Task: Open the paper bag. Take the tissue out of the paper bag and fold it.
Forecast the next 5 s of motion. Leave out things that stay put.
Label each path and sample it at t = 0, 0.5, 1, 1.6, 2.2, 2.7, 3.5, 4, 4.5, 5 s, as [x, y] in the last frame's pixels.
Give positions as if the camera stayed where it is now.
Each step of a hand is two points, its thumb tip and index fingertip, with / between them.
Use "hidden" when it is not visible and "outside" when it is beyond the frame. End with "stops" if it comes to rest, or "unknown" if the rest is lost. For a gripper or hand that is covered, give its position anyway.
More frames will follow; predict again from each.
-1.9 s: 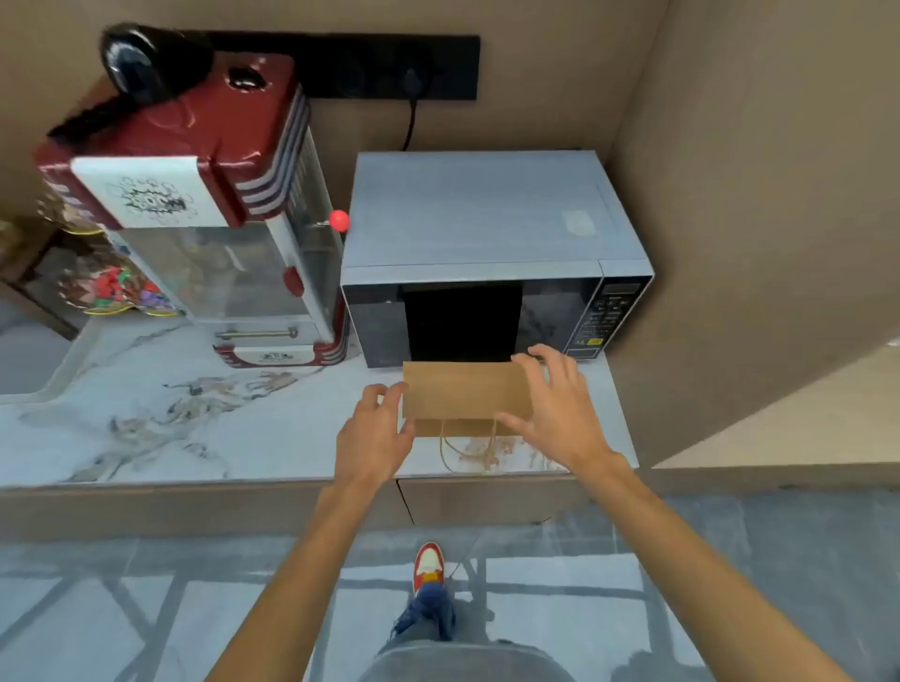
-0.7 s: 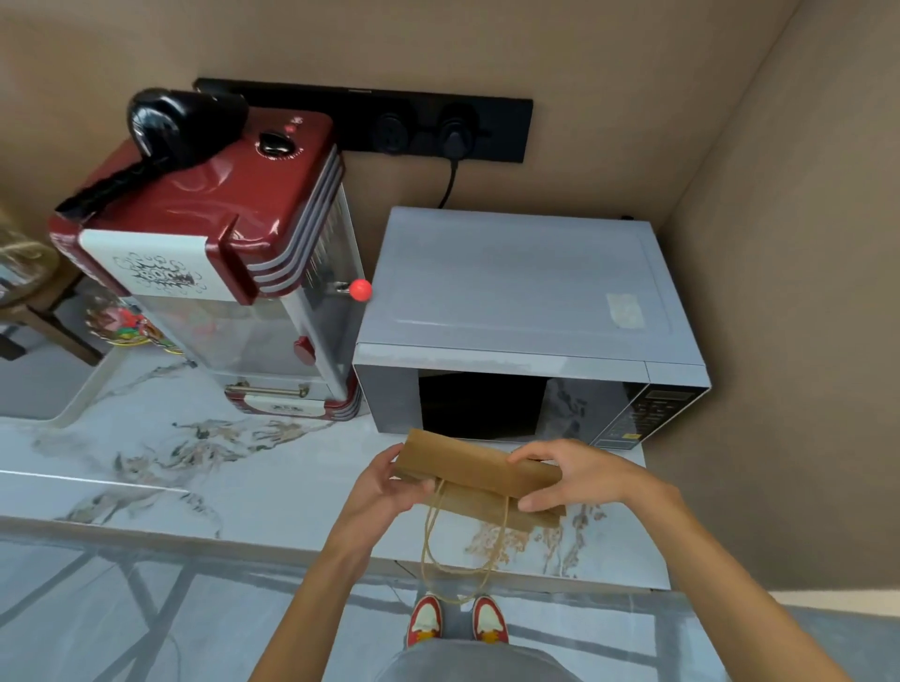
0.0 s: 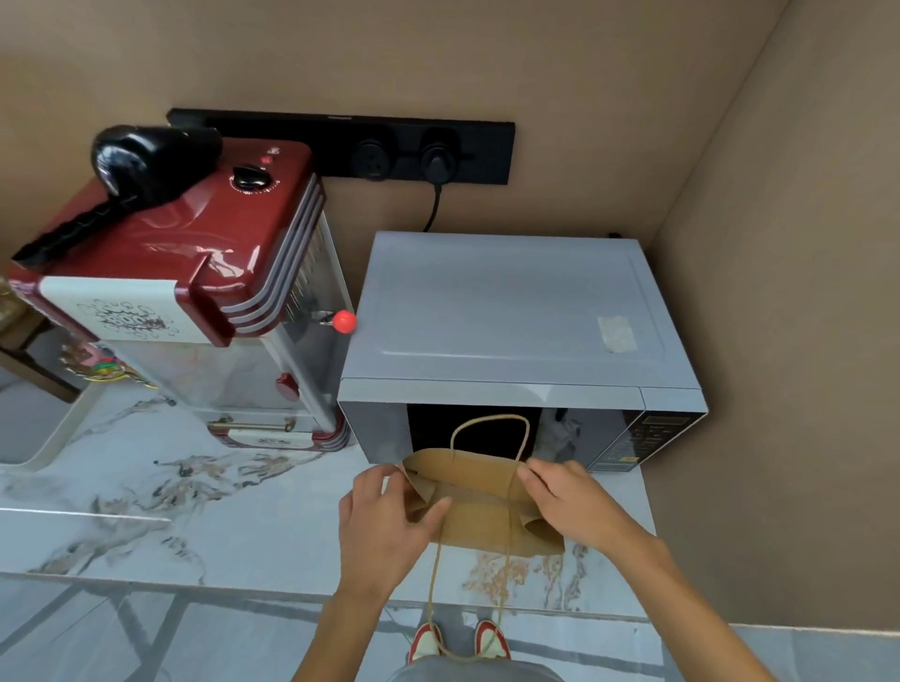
brown paper bag with handles: [481, 502] [489, 489] [482, 497] [505, 529] [509, 506] [504, 496] [496, 499] [499, 501] [498, 498] [496, 492]
white tissue: hidden hidden hidden [448, 520] [448, 520] [448, 520] [448, 520] [445, 523] [441, 525] [441, 498]
left hand: [439, 499]/[413, 500] [425, 469]/[417, 478] [421, 475]/[419, 476] [397, 500]/[404, 478] [406, 495]/[410, 458] [415, 504]/[411, 462] [423, 498]/[414, 468] [427, 494]/[414, 470] [426, 482]/[413, 464] [435, 476]/[410, 439]
right hand: [521, 467]/[540, 496] [479, 547]/[474, 552] [469, 493]/[449, 480] [519, 593]/[468, 482] [505, 561]/[476, 487] [504, 506]/[505, 491] [480, 510]/[476, 496] unknown

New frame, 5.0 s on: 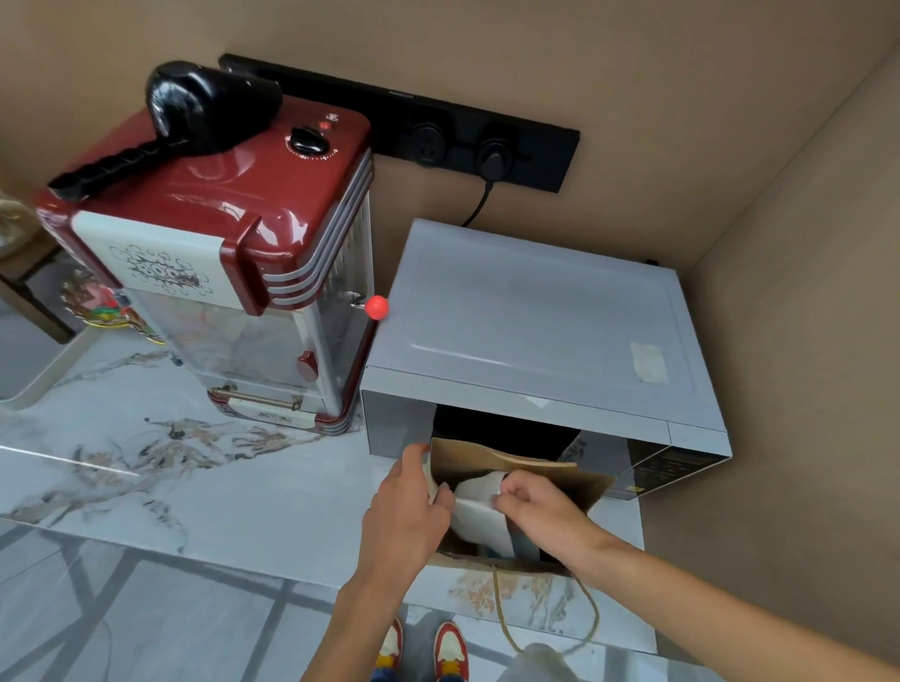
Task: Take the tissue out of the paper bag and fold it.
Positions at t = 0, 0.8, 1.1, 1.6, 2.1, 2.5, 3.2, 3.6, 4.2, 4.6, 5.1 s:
brown paper bag with handles: [512, 508] [563, 557] stops
white tissue: [481, 515] hidden outside [790, 439] [793, 417] [783, 423] [827, 528] [835, 542] [799, 541] [797, 541] [702, 513]
left hand: [450, 481]/[428, 439] [666, 416]/[661, 368] [634, 354]/[621, 340] [582, 360]/[596, 360] [579, 374]/[577, 373] [556, 362]/[579, 367] [535, 383]/[577, 414] [538, 380]/[576, 408] [580, 383]/[590, 386] [591, 376]/[583, 382] [558, 375]/[555, 391]
right hand: [491, 496]/[501, 510] [680, 365]/[687, 389] [617, 395]/[591, 373] [626, 389]/[614, 382] [642, 382]/[635, 379] [633, 379]/[636, 366] [657, 396]/[662, 407] [661, 402]/[664, 398] [647, 406]/[661, 381] [597, 375]/[608, 382] [598, 396]/[605, 404]

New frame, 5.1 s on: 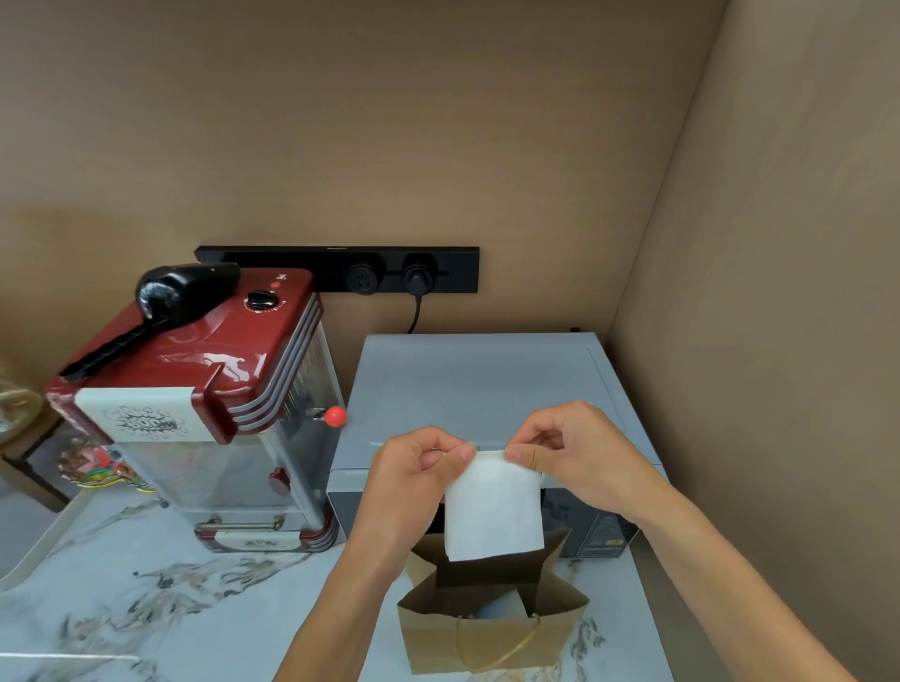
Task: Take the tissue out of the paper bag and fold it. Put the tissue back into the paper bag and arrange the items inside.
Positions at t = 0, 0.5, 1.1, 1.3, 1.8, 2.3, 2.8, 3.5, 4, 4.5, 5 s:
brown paper bag with handles: [489, 609] [489, 609] [489, 609] [489, 609] [474, 575] [471, 581] [488, 590] [480, 586] [482, 583] [485, 580] [485, 576]
white tissue: [494, 506] [489, 507] [492, 501] [507, 498] [537, 585] [483, 580] [458, 612] [445, 603] [442, 608] [448, 612] [455, 597]
left hand: [465, 441]/[467, 455] [461, 453]/[464, 462] [472, 495]/[457, 509] [463, 482]/[466, 497] [438, 543]/[435, 550] [447, 597]/[437, 530] [425, 608]/[431, 512] [422, 612]/[423, 508] [425, 611]/[426, 506] [432, 612]/[431, 508] [436, 614]/[433, 511]
right hand: [501, 452]/[504, 456] [495, 480]/[482, 484] [505, 495]/[493, 491] [529, 499]/[510, 497] [548, 594]/[530, 595] [504, 582]/[493, 581] [483, 632]/[477, 605] [458, 598]/[469, 588] [457, 601]/[459, 600] [455, 613]/[450, 604] [514, 600]/[517, 601]

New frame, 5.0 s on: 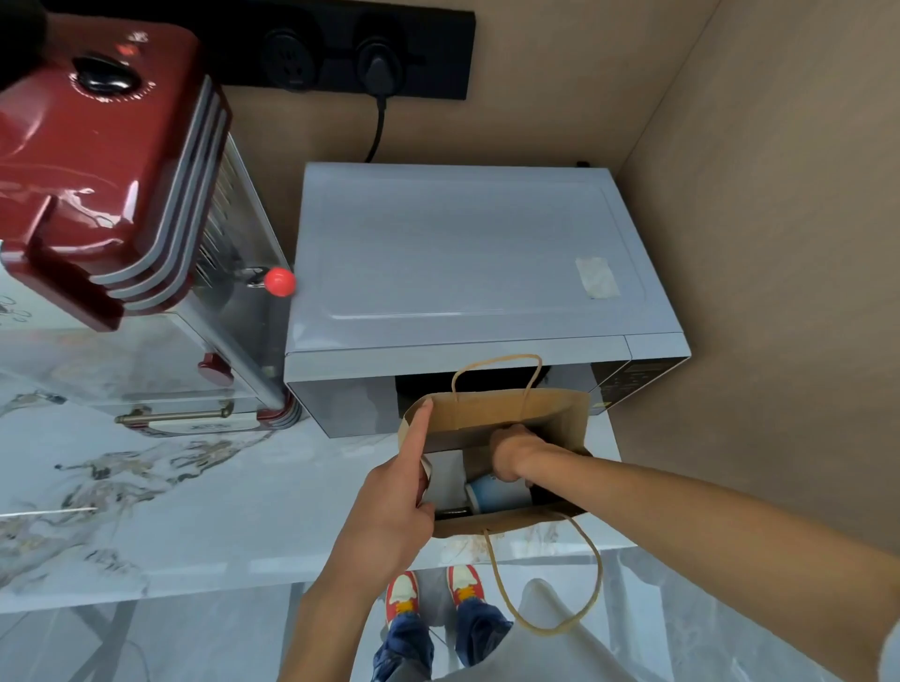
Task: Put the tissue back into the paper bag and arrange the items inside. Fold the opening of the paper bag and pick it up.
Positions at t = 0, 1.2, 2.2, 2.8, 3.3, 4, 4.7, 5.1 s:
brown paper bag with handles: [492, 463] [493, 459] [494, 456] [505, 453] [503, 457] [505, 478] [493, 497] [500, 497]
blue and white paper cup: [498, 492] [479, 472] hidden [504, 465] [504, 465] [504, 465] hidden hidden
left hand: [434, 498]/[426, 395] [485, 525]/[439, 389] [487, 518]/[436, 385] [485, 522]/[440, 390] [475, 486]/[423, 384] [413, 426]/[420, 434] [429, 483]/[437, 460] [457, 473]/[467, 466]
right hand: [503, 464]/[504, 463] [488, 475]/[484, 468] [492, 480]/[481, 474] [582, 452]/[588, 453] [577, 479]/[551, 457] [589, 425]/[581, 444] [546, 492]/[538, 457] [502, 484]/[486, 464]

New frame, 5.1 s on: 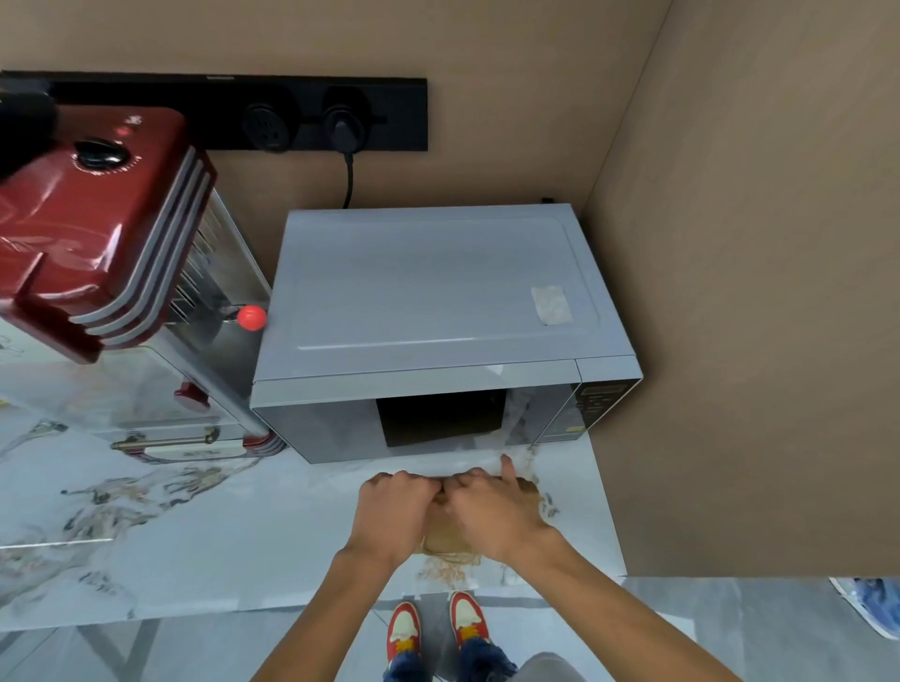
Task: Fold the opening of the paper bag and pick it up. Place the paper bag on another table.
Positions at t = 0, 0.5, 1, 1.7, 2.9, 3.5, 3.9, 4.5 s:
brown paper bag with handles: [461, 520] [444, 516] [446, 517] [446, 520] [446, 521] [445, 476] [447, 328] [458, 181]
left hand: [421, 496]/[433, 490] [411, 491]/[420, 483] [389, 496]/[398, 487] [428, 494]/[428, 491] [382, 509]/[384, 508] [352, 431]/[294, 471] [288, 224]/[280, 278] outside
right hand: [465, 508]/[453, 488] [477, 500]/[470, 491] [505, 505]/[509, 503] [457, 496]/[464, 498] [508, 499]/[525, 515] [536, 430]/[572, 463] [607, 238]/[596, 240] outside/[842, 42]

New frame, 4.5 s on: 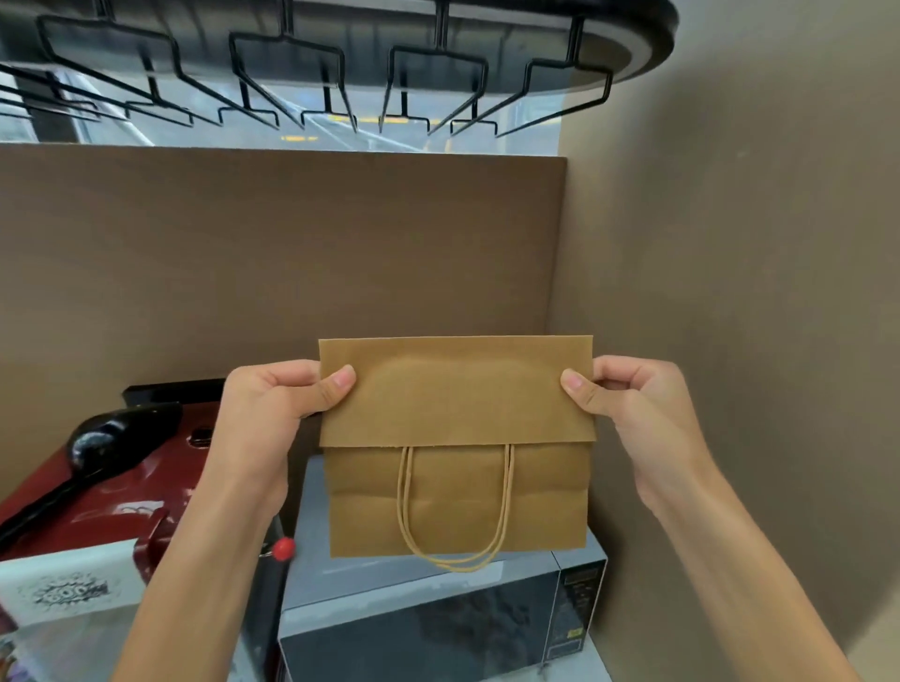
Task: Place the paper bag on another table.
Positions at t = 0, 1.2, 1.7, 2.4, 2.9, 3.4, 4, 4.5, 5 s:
brown paper bag with handles: [457, 446] outside outside outside outside [874, 552] [806, 606] [811, 608] [812, 619]
left hand: [353, 375]/[359, 374] [822, 656]/outside outside outside outside [819, 542]/[803, 557] [769, 610]/[765, 604] [753, 615]/[767, 619] [779, 588]/[771, 594]
right hand: [564, 373]/[563, 397] outside outside outside outside [892, 521]/outside [838, 587]/[848, 585] [825, 581]/[842, 582] [801, 589]/[782, 591]

